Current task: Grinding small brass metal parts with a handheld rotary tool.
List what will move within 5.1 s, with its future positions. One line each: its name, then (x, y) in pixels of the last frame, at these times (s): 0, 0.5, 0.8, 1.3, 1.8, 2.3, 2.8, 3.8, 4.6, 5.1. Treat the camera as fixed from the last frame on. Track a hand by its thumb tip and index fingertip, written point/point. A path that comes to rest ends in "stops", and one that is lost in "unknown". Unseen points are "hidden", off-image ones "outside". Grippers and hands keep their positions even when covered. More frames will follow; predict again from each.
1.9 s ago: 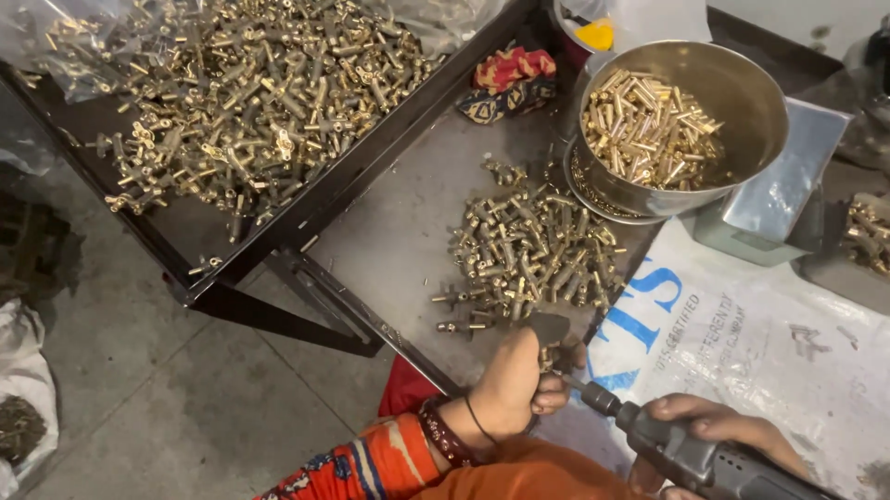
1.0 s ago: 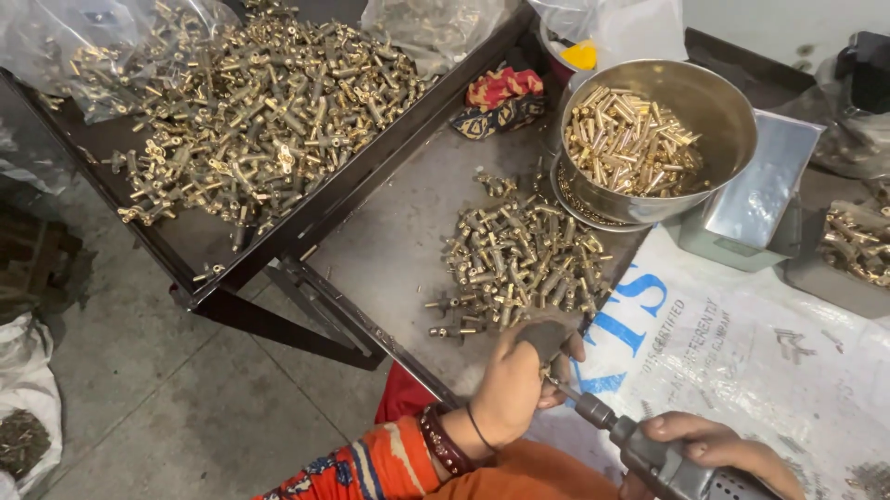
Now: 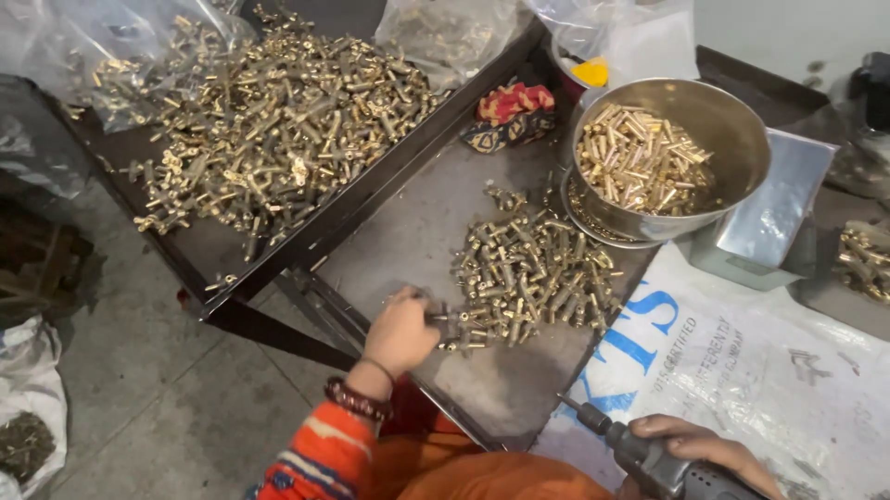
gray handheld rotary tool: (674, 472) (676, 472) (684, 472) (679, 478) (670, 470) (630, 447) (640, 467) (644, 472) (679, 466) (690, 466)
handful of small brass parts: (551, 383) (550, 379) (549, 377) (552, 385) (552, 392) (491, 374) (443, 361) hidden (566, 387) (552, 372)
left hand: (436, 321)/(438, 300) (514, 322)/(519, 340) (554, 342)/(564, 375) (551, 354)/(572, 368) (552, 366)/(577, 374) (437, 329)/(441, 297) (426, 341)/(447, 310) (450, 333)/(462, 299) (574, 354)/(584, 384) (557, 333)/(584, 375)
right hand: (710, 478)/(675, 445) (696, 479)/(681, 444) (696, 478)/(681, 442) (706, 476)/(683, 449) (691, 481)/(674, 446) (682, 455)/(655, 442) (684, 480)/(645, 453) (680, 463)/(634, 447) (691, 477)/(683, 440) (703, 475)/(706, 439)

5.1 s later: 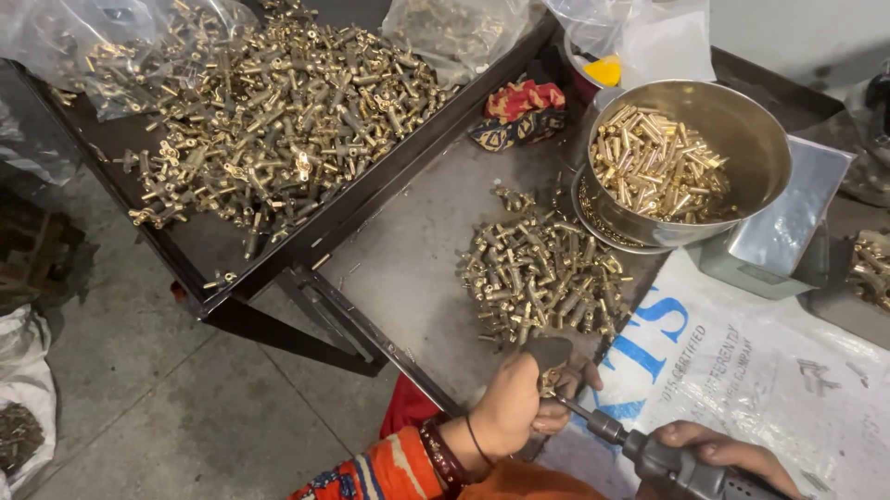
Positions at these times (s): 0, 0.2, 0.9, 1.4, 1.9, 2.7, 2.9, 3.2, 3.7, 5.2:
gray handheld rotary tool: (688, 476) (692, 482) (631, 491) (618, 482) (620, 481) (695, 485) (741, 466) (750, 456) (747, 470) (714, 484)
handful of small brass parts: (551, 381) (556, 388) (564, 406) (557, 401) (555, 406) (552, 392) (554, 399) (554, 405) (567, 405) (551, 391)
left hand: (556, 341)/(584, 385) (571, 347)/(605, 396) (596, 387)/(612, 422) (591, 377)/(602, 414) (586, 373)/(598, 411) (570, 348)/(598, 392) (563, 360)/(568, 388) (562, 373)/(582, 387) (560, 376)/(592, 375) (557, 350)/(587, 358)
right hand: (701, 487)/(704, 449) (708, 492)/(711, 459) outside/(757, 490) (757, 437)/(707, 419) (647, 482)/(604, 459) (750, 488)/(717, 468) (726, 482)/(726, 445) (731, 459)/(708, 406) (722, 484)/(719, 423) (756, 486)/(746, 461)

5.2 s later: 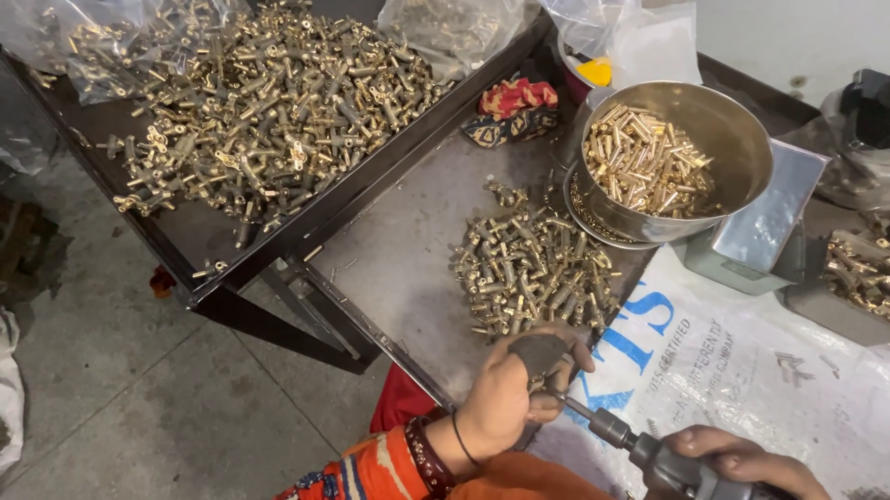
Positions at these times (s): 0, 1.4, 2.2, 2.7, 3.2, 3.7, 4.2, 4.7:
gray handheld rotary tool: (695, 479) (619, 478) (622, 478) (643, 473) (583, 451) (646, 468) (663, 480) (672, 468)
handful of small brass parts: (542, 385) (553, 396) (553, 401) hidden hidden hidden hidden hidden
handful of small brass parts: hidden hidden hidden hidden hidden (498, 372) (533, 379) (536, 386)
left hand: (549, 344)/(579, 352) (577, 360)/(598, 387) (575, 359)/(599, 392) (370, 191)/(396, 173) (431, 288)/(447, 263) (515, 340)/(530, 344) (541, 342)/(560, 385) (534, 355)/(557, 361)
right hand: (735, 481)/(726, 456) (800, 486)/(775, 474) outside/(712, 488) (677, 480)/(628, 459) (634, 463)/(609, 456) (689, 476)/(645, 445) (688, 478)/(664, 452) (662, 486)/(668, 435)

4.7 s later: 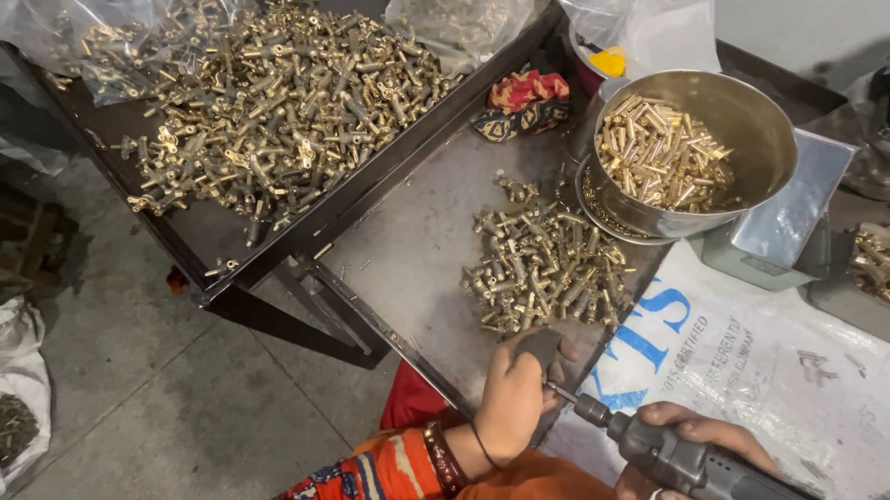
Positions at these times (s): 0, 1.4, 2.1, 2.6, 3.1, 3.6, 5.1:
gray handheld rotary tool: (688, 465) (654, 461) (665, 472) (693, 460) (716, 464) (711, 463) (672, 442)
handful of small brass parts: (547, 382) hidden hidden (544, 397) (553, 385) (554, 404) (517, 388)
left hand: (544, 350)/(568, 356) (474, 289)/(462, 277) (476, 282)/(488, 263) (557, 349)/(583, 384) (564, 348)/(602, 375) (574, 373)/(607, 375) (534, 350)/(537, 353)
right hand: (678, 483)/(684, 431) (699, 462)/(649, 437) (706, 472)/(648, 443) (685, 469)/(683, 432) (690, 475)/(701, 437) (695, 477)/(695, 426) (709, 441)/(691, 425)

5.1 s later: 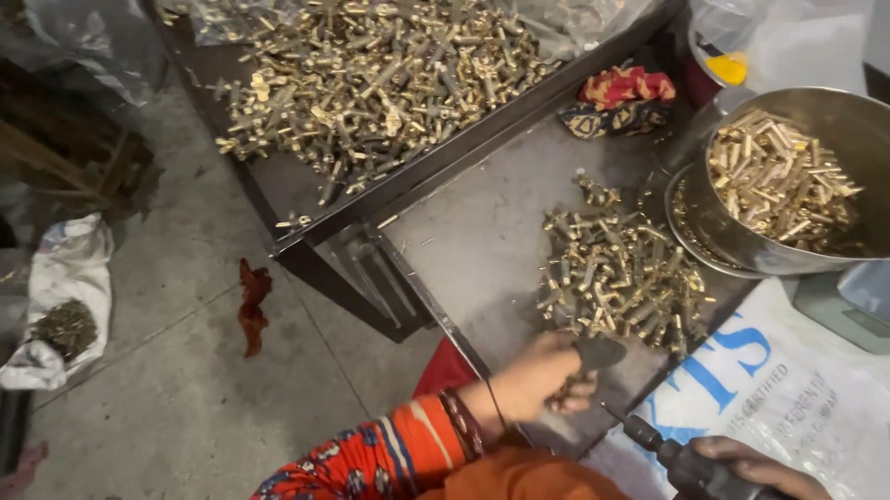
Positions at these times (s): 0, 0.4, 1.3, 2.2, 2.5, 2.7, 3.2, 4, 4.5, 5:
gray handheld rotary tool: (712, 479) (734, 499) (788, 495) (730, 495) outside (740, 494) outside (656, 499) (662, 493) (653, 495)
handful of small brass parts: (567, 389) (599, 395) (609, 402) (533, 300) (515, 276) (544, 347) (596, 386) (597, 406) (488, 215) hidden
left hand: (593, 354)/(596, 359) (620, 359)/(624, 391) (605, 374)/(638, 376) (539, 295)/(545, 257) (519, 259)/(539, 240) (569, 315)/(575, 320) (608, 330)/(638, 397) (639, 394)/(648, 434) (492, 201)/(524, 185) (504, 322)/(536, 311)
right hand: (755, 488)/(738, 467) outside/(742, 470) outside/(763, 442) (686, 499)/(712, 452) outside/(709, 456) (702, 499)/(732, 452) outside/(744, 468) outside outside outside

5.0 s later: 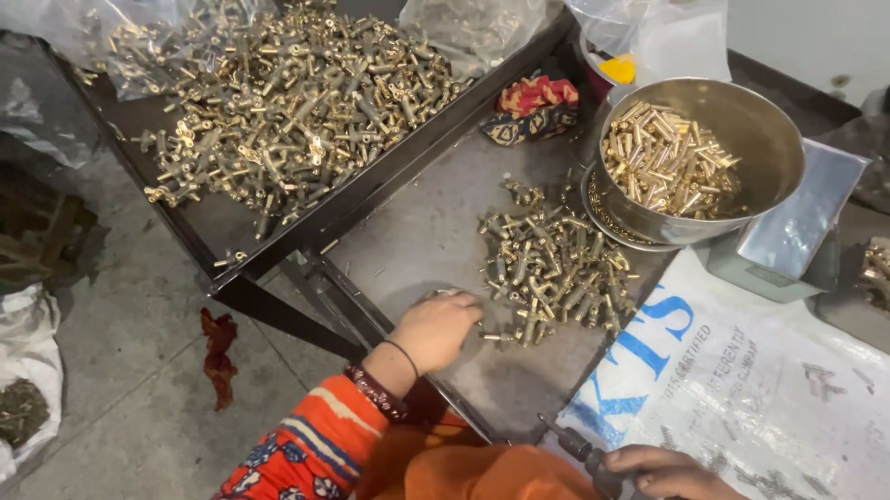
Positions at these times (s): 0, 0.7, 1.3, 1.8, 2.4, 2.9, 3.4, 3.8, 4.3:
gray handheld rotary tool: (615, 475) (670, 474) (729, 460) (692, 443) (635, 461) stops
handful of small brass parts: hidden (536, 380) hidden hidden (567, 358) (567, 357) (572, 375) (517, 315) (516, 333)
left hand: (455, 334)/(484, 319) (553, 351)/(561, 392) (530, 350)/(549, 344) (625, 384)/(625, 375) (566, 338)/(586, 342) (568, 329)/(593, 342) (574, 337)/(604, 356) (517, 277)/(545, 298) (511, 298)/(537, 315)
right hand: (671, 499)/(643, 478) (673, 483)/(678, 451) (685, 460)/(687, 416) (694, 484)/(699, 466) (617, 431)/(625, 409) (621, 388)/(623, 382) (617, 394)/(618, 374) (606, 388)/(602, 370) (580, 350)/(580, 341)

